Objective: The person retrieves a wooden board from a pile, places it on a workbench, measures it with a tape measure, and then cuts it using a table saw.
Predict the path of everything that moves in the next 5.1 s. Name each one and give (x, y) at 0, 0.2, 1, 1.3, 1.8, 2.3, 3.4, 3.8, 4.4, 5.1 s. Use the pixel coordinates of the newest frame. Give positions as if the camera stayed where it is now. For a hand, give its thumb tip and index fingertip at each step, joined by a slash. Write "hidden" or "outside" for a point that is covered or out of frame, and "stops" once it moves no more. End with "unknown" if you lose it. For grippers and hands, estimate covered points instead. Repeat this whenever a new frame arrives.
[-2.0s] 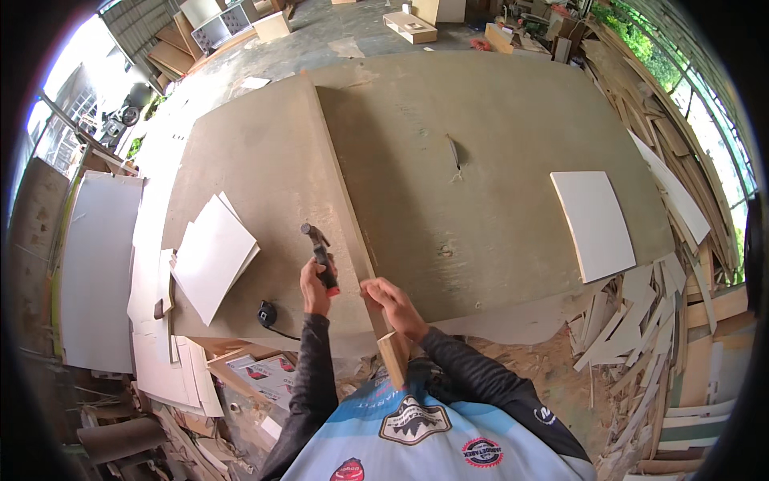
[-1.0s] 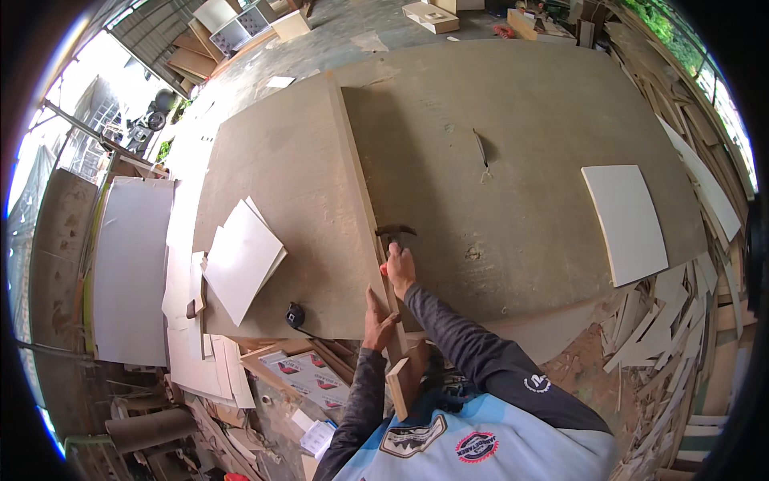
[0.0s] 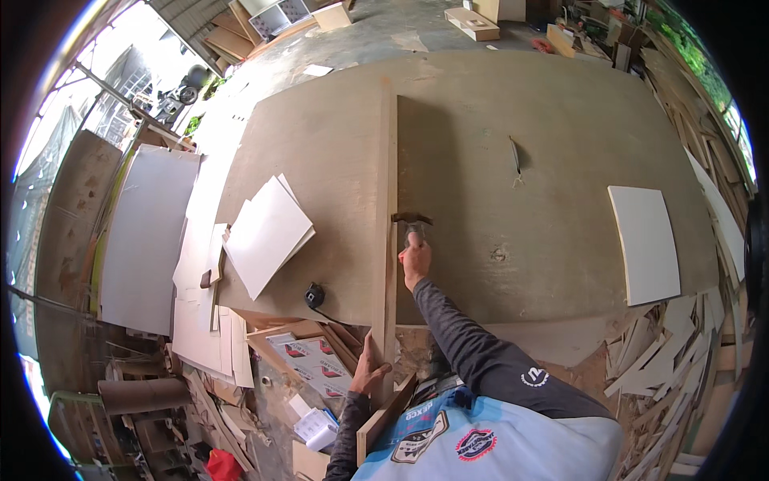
claw hammer with red and black handle: (415, 236) (426, 238) (460, 204) (425, 197) (432, 204) (403, 196) (587, 294) (556, 297) (555, 281) (556, 279)
long wooden saw fence with crosspiece: (388, 228) (393, 228) (395, 240) (387, 244) (376, 245) (370, 240) (454, 200) (452, 194) (456, 193) (457, 212)
black and yellow tape measure: (315, 296) (315, 296) (315, 296) (315, 296) (315, 296) (315, 296) (315, 296) (315, 296) (315, 296) (280, 288)
left hand: (386, 369)/(371, 329) (388, 372)/(373, 331) (389, 422)/(375, 385) (390, 428)/(375, 391) (380, 427)/(365, 391) (372, 424)/(358, 389) (483, 306)/(464, 275) (466, 299)/(439, 269) (391, 283)/(388, 272) (293, 284)/(288, 286)
right hand: (413, 233)/(408, 244) (413, 236)/(410, 247) (458, 201)/(451, 207) (429, 190)/(424, 201) (423, 195)/(413, 206) (403, 194)/(402, 208) (590, 299)/(582, 308) (559, 303)/(551, 308) (563, 284)/(558, 291) (480, 319)/(487, 302)

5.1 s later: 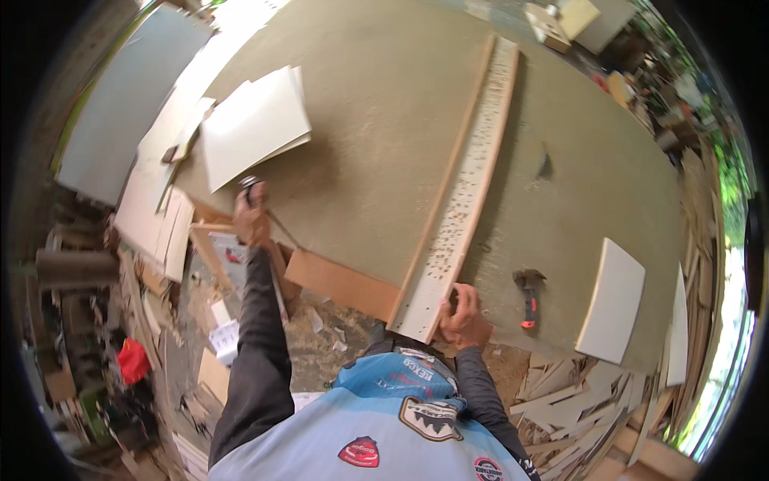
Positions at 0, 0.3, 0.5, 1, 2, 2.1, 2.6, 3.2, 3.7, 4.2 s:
long wooden saw fence with crosspiece: (469, 186) (474, 173) (473, 173) (472, 153) stops
black and yellow tape measure: (251, 190) (201, 187) (308, 187) (463, 287) (504, 259) (525, 254) (539, 232) (582, 203) (572, 196) (571, 194)
left hand: (265, 189)/(258, 189) (186, 204)/(204, 177) (282, 189)/(297, 176) (449, 291)/(454, 286) (485, 266)/(479, 257) (502, 259)/(497, 248) (522, 233)/(520, 227) (494, 155)/(498, 150) (457, 262)/(423, 219) (447, 264)/(426, 226)
right hand: (445, 301)/(458, 287) (432, 296)/(456, 278) (442, 280)/(460, 269) (517, 217)/(522, 218) (500, 273)/(503, 248) (495, 268)/(502, 244) (518, 239)/(528, 223) (565, 199)/(564, 195) (555, 194)/(556, 191) (555, 191)/(555, 189)

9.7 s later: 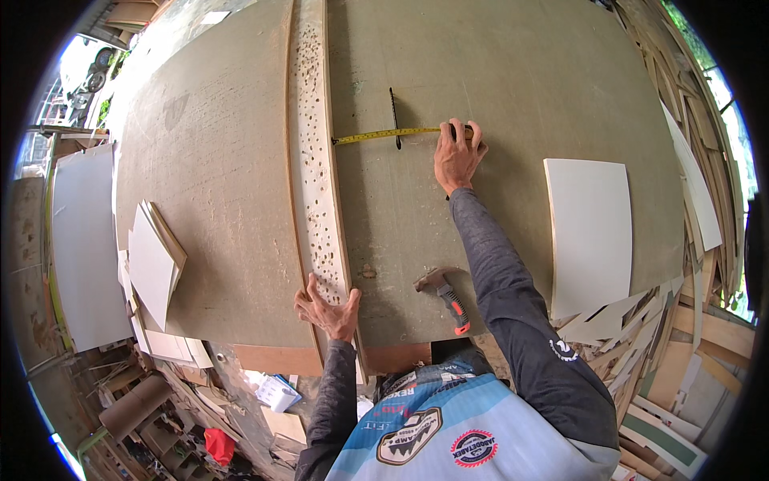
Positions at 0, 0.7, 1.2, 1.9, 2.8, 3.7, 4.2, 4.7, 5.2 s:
claw hammer with red and black handle: (448, 298) (448, 298) (448, 298) hidden (462, 294) (333, 233) (342, 236) (328, 117) (319, 62)
black and yellow tape measure: (460, 131) (460, 132) (461, 131) (378, 176) (271, 292) stops
left hand: (352, 293)/(313, 275) (352, 292)/(312, 275) (352, 290)/(313, 274) (357, 284)/(314, 267) (367, 279)/(322, 262) (371, 279)/(325, 263) (371, 280)/(326, 263) (373, 285)/(329, 268) (378, 291)/(335, 274)
right hand: (442, 136)/(443, 129) (443, 137)/(443, 128) (444, 135)/(444, 128) (367, 178)/(370, 156) (458, 308)/(476, 296) (336, 243)/(353, 228) (344, 247)/(361, 242) (329, 128)/(343, 132) (318, 69)/(336, 72)

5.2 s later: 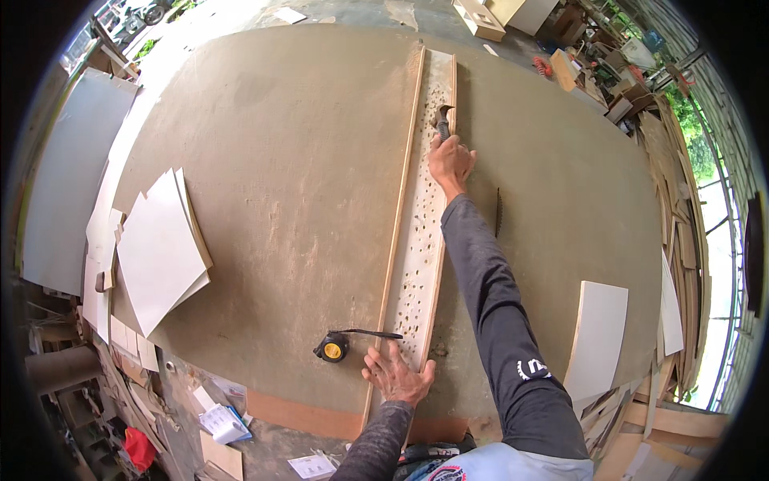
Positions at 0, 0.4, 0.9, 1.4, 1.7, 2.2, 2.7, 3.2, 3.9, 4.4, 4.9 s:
claw hammer with red and black handle: (445, 130) (451, 123) (454, 115) (458, 187) (432, 235) (434, 213) (419, 233) (308, 299) stops
left hand: (428, 367)/(390, 342) (428, 366)/(391, 342) (428, 365)/(391, 342) (426, 362)/(387, 339) (428, 360)/(389, 336) (425, 357)/(384, 333) (423, 352)/(387, 329) (411, 355)/(373, 329) (447, 336)/(423, 322) (552, 392)/(557, 364) (549, 353)/(547, 342)
right hand: (438, 136)/(448, 146) (447, 128)/(459, 140) (445, 123)/(457, 133) (446, 200)/(456, 204) (432, 243)/(443, 250) (424, 234)/(435, 239) (421, 245)/(434, 247) (323, 313)/(331, 304) (593, 388)/(590, 388) (621, 358)/(613, 362) (622, 365)/(614, 370)

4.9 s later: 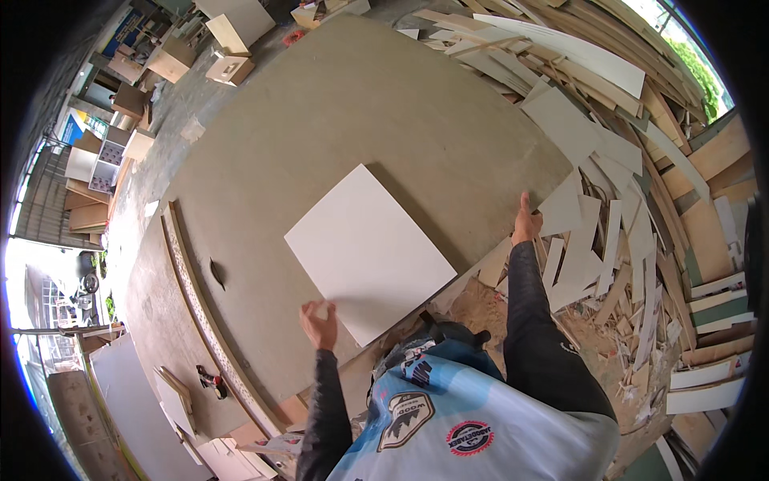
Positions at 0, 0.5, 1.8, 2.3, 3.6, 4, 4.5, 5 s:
white rectangular board: (369, 253) (367, 258) (338, 335) (286, 380) (254, 342) (254, 338) (251, 333) (252, 328)
left hand: (333, 308)/(322, 302) (309, 243)/(286, 223) (330, 383)/(341, 374) (309, 427)/(312, 410) (295, 390)/(265, 370) (291, 384)/(263, 370) (289, 382)/(262, 368) (283, 383)/(258, 365)
right hand: (520, 196)/(527, 206) (441, 285)/(449, 270) (366, 318)/(360, 308) (353, 397)/(328, 366) (324, 365)/(298, 336) (312, 371)/(298, 348) (309, 367)/(295, 344) unknown

